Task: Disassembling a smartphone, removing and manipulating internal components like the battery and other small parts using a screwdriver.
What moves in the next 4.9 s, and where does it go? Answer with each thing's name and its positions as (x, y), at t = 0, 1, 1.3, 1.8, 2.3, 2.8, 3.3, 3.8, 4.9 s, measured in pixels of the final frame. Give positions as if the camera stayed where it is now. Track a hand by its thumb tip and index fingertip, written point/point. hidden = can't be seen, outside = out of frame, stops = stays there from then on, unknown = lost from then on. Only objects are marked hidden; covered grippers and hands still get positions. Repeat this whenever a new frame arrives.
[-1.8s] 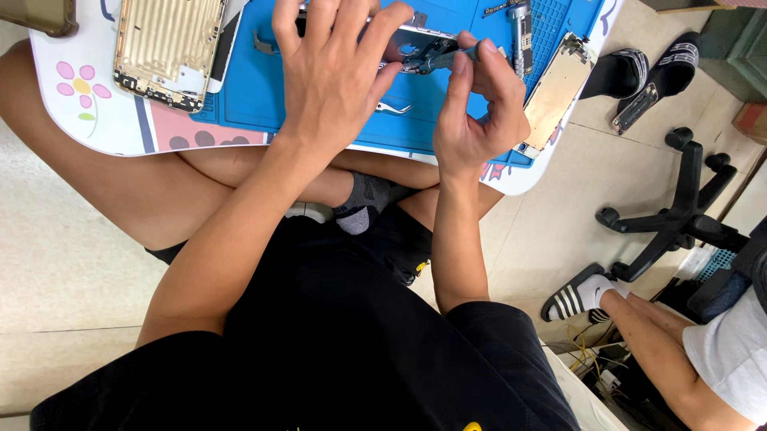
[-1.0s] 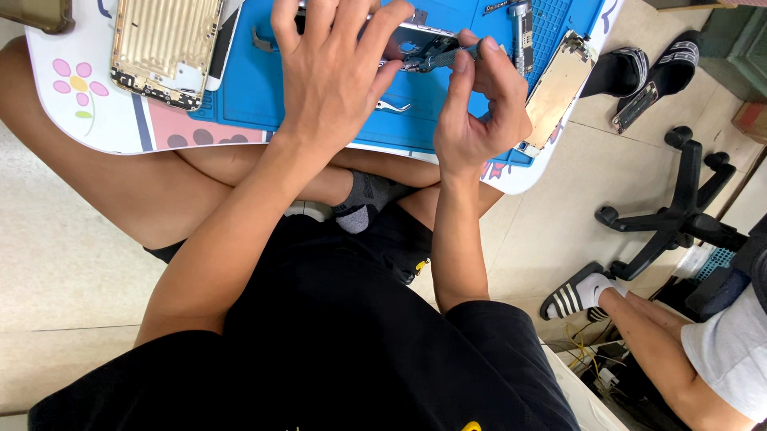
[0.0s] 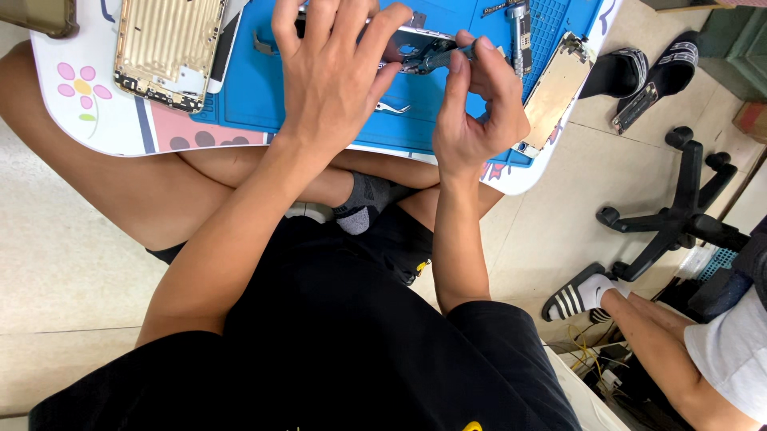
silver phone rear housing: (376, 47) (375, 47) (377, 47) (377, 46) (376, 47) (377, 48) (375, 48) (379, 34) (400, 69)
blue precision screwdriver: (443, 59) (443, 58) (450, 64) (449, 61) (449, 61) (450, 59) (450, 59) (482, 102) (492, 108)
left hand: (391, 39)/(397, 17) (392, 43)/(395, 17) (393, 46)/(395, 17) (395, 50)/(396, 17) (390, 46)/(396, 17) (390, 43)/(394, 18) (381, 38)/(394, 21) (402, 56)/outside (404, 76)/(405, 59)
right hand: (460, 62)/(484, 47) (459, 61)/(481, 45) (466, 65)/(486, 50) (466, 65)/(487, 53) (467, 63)/(489, 52) (468, 62)/(489, 49) (466, 61)/(489, 48) (513, 107)/(536, 102) (533, 109)/(545, 98)

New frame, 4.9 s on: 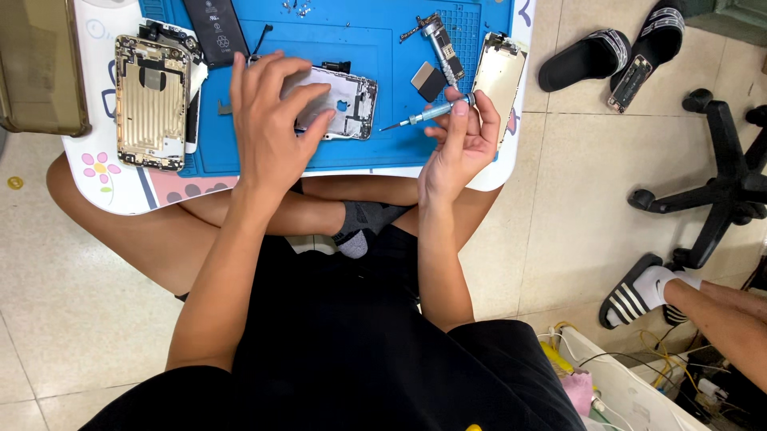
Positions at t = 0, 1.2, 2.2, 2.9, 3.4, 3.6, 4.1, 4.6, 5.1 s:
silver phone rear housing: (314, 101) (301, 87) stops
blue precision screwdriver: (429, 115) (442, 153) (499, 230) (502, 237) (503, 237) (503, 241) (498, 235) (493, 234) (490, 231)
left hand: (334, 106)/(327, 93) (385, 175)/(382, 166) (391, 233)/(388, 223) (398, 243)/(396, 236) (399, 242)/(396, 235) (399, 242)/(396, 235) (403, 232)/(396, 228) (407, 244)/(394, 232) (413, 249)/(407, 233)
right hand: (463, 106)/(475, 94) (488, 147)/(506, 130) (488, 239)/(599, 235) (484, 243)/(603, 236) (491, 243)/(604, 240) (487, 250)/(605, 244) (488, 245)/(595, 235) (485, 247)/(586, 235) (481, 241)/(586, 219)

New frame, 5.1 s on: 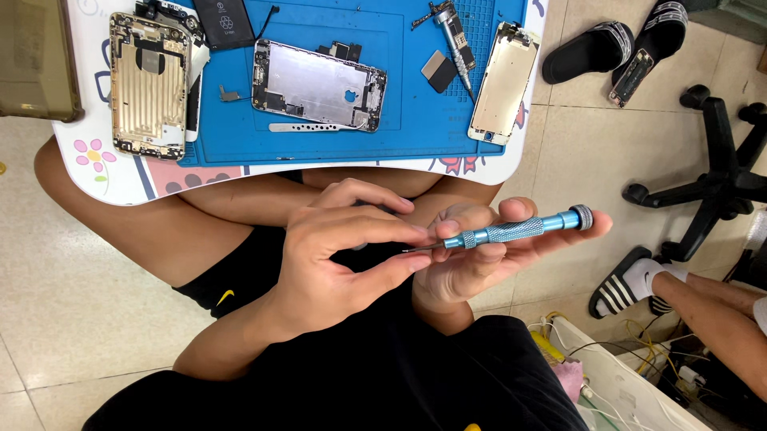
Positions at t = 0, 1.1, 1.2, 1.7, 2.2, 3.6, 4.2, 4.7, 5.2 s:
blue precision screwdriver: (503, 233) (490, 156) (484, 152) (448, 100) (429, 81) (433, 84) (433, 88) (408, 73) (389, 65)
left hand: (429, 253)/(424, 238) (317, 117)/(330, 42) (314, 112)/(332, 47) (314, 97)/(316, 44) (340, 82)/(312, 52) (355, 81)/(315, 59) (343, 76)/(318, 64) (349, 85)/(309, 49) (351, 84)/(308, 47)
right hand: (494, 244)/(601, 225) (484, 163)/(541, 149) (479, 157)/(533, 142) (442, 104)/(498, 81) (420, 86)/(476, 57) (426, 89)/(484, 64) (424, 94)/(484, 77) (397, 81)/(450, 58) (383, 79)/(426, 51)

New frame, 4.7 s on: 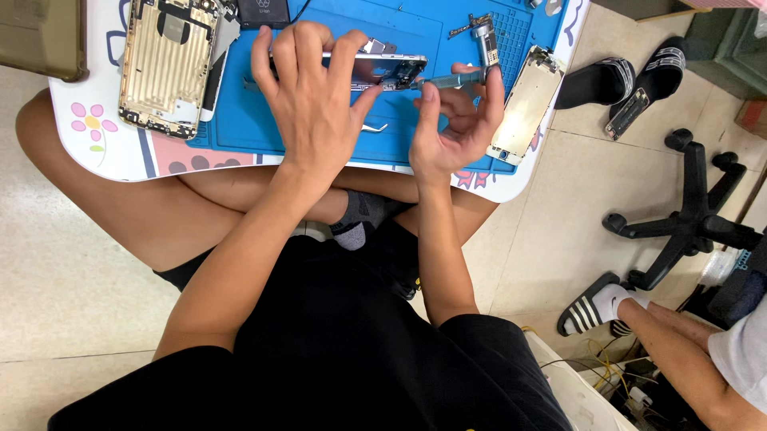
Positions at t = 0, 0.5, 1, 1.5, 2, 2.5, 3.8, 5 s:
blue precision screwdriver: (448, 81) (432, 71) (424, 63) (422, 62) (418, 63) (419, 66) (417, 58) (403, 52)
right hand: (433, 88)/(495, 74) (421, 83)/(474, 63) (410, 78)/(454, 62) (408, 77)/(450, 59) (405, 77)/(444, 61) (403, 79)/(444, 65) (408, 65)/(435, 42) (399, 48)/(415, 33)

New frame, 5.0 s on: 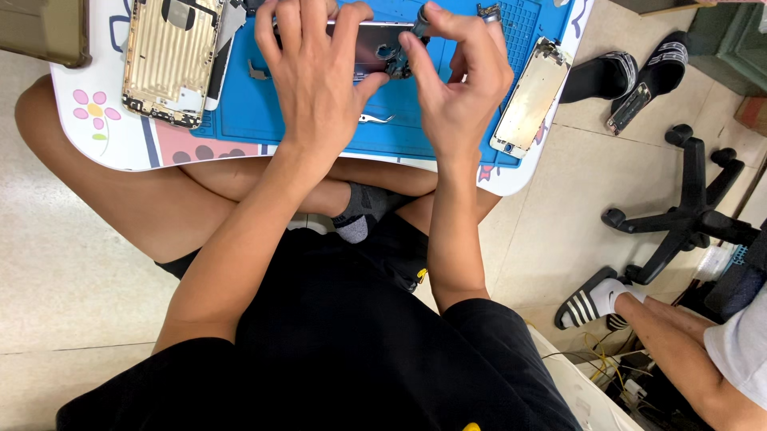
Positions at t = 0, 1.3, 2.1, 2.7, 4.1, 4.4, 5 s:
left hand: (385, 73)/(358, 18) (389, 74)/(358, 20) (387, 70)/(355, 20) (388, 69)/(357, 19) (384, 67)/(374, 76) stops
right hand: (409, 35)/(427, 19) (436, 40)/(440, 22) (423, 52)/(426, 25) (425, 49)/(435, 20) (424, 34)/(436, 14) (420, 39)/(437, 24) (415, 33)/(436, 29)

